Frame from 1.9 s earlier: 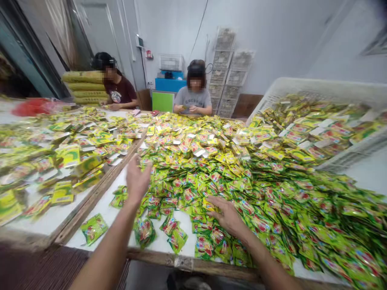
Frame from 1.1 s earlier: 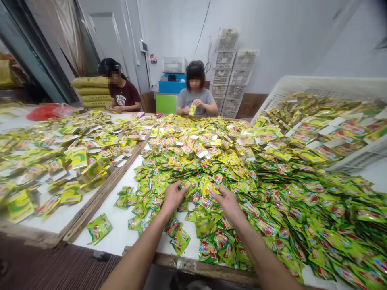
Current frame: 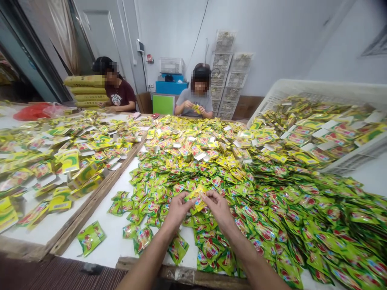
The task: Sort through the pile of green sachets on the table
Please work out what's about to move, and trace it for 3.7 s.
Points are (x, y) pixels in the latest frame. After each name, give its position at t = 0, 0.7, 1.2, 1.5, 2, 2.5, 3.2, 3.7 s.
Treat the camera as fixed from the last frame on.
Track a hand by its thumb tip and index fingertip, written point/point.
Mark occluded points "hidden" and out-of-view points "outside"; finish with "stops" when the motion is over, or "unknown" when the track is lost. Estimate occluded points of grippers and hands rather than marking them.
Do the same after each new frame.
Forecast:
yellow sachet: (197, 197) (194, 157) (215, 191) (218, 195) (209, 197) hidden hidden hidden
small yellow carton: hidden hidden (196, 200) (193, 205) (198, 213) (195, 210) (193, 214) (192, 210)
left hand: (199, 198)/(195, 200) (184, 184)/(181, 185) (197, 203)/(195, 199) (191, 204)/(191, 202) (193, 208)/(194, 208) (189, 207)/(190, 204) (190, 208)/(188, 205) (193, 208)/(190, 202)
right hand: (200, 195)/(201, 197) (192, 161)/(193, 160) (211, 195)/(208, 194) (213, 198)/(210, 195) (210, 194)/(211, 198) (205, 202)/(209, 206) (202, 204)/(199, 209) (193, 205)/(192, 212)

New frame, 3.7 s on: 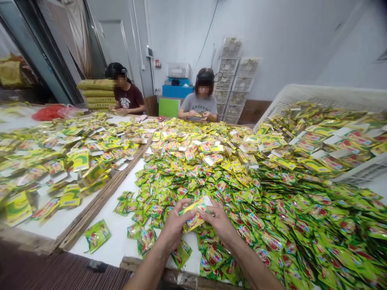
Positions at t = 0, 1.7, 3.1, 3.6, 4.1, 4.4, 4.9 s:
small yellow carton: (197, 213) (184, 186) (200, 217) stops
yellow sachet: hidden hidden (238, 181) (217, 202) (222, 199) (218, 204) (209, 202)
right hand: (197, 209)/(195, 216) (194, 194)/(195, 183) (238, 180)/(239, 177) (217, 196)/(215, 196) (220, 193)/(219, 194) (216, 197)/(216, 192) (207, 202)/(209, 194)

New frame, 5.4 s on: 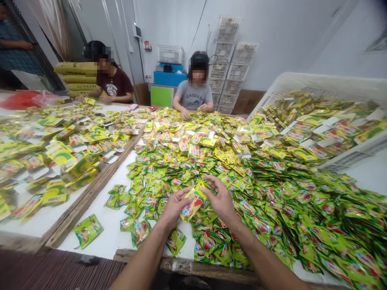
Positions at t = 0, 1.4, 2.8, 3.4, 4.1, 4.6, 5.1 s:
yellow sachet: hidden (224, 157) (210, 201) (204, 193) (220, 195) (244, 176) hidden
small yellow carton: hidden hidden hidden hidden (189, 141) (206, 176) (199, 196)
right hand: (201, 188)/(200, 180) (222, 163)/(226, 154) (208, 198)/(210, 187) (207, 194)/(212, 181) (219, 194)/(217, 192) (239, 178)/(233, 177) unknown

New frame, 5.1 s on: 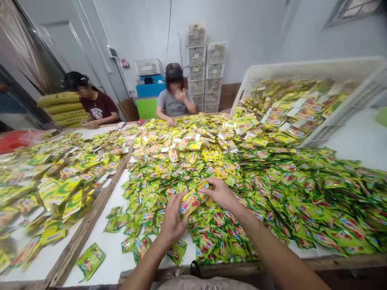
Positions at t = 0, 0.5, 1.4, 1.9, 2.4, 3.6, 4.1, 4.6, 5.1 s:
small yellow carton: (190, 202) (181, 211) (77, 169) hidden hidden hidden hidden hidden hidden
yellow sachet: hidden hidden hidden (217, 186) (197, 195) (199, 186) (188, 197) (193, 190) (194, 190)
left hand: (186, 216)/(188, 193) (185, 214)/(186, 204) (106, 165)/(92, 164) (188, 196)/(184, 193) (186, 195)/(179, 199) unknown

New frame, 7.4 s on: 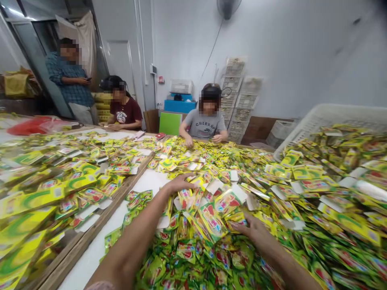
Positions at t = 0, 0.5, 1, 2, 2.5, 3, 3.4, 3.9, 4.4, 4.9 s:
yellow sachet: (237, 219) outside outside outside hidden hidden hidden hidden hidden hidden
small yellow carton: hidden (205, 201) outside outside outside outside hidden hidden hidden hidden
left hand: (197, 187)/(196, 176) (221, 212)/(217, 197) outside outside outside outside (119, 286)/(116, 258) outside outside outside
right hand: (232, 221)/(228, 213) outside outside outside outside outside outside outside outside outside

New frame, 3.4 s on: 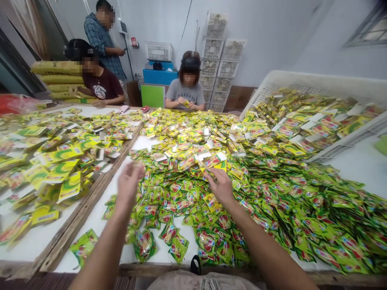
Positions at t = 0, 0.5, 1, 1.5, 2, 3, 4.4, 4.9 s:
small yellow carton: hidden (192, 201) (188, 208) (190, 212) (185, 210) (182, 215) (188, 212) (188, 212)
yellow sachet: hidden (209, 200) (201, 196) hidden hidden hidden hidden hidden
left hand: (143, 162)/(137, 161) (193, 200)/(186, 195) (191, 204)/(189, 202) (192, 209)/(191, 204) (186, 206)/(186, 196) (185, 209)/(185, 201) (193, 210)/(193, 201) (192, 207)/(191, 198)
right hand: (205, 176)/(202, 170) (210, 201)/(211, 193) (201, 195)/(205, 195) (198, 203)/(200, 202) (210, 187)/(206, 187) (205, 197)/(207, 197) (198, 203)/(199, 192) (194, 201)/(193, 186)

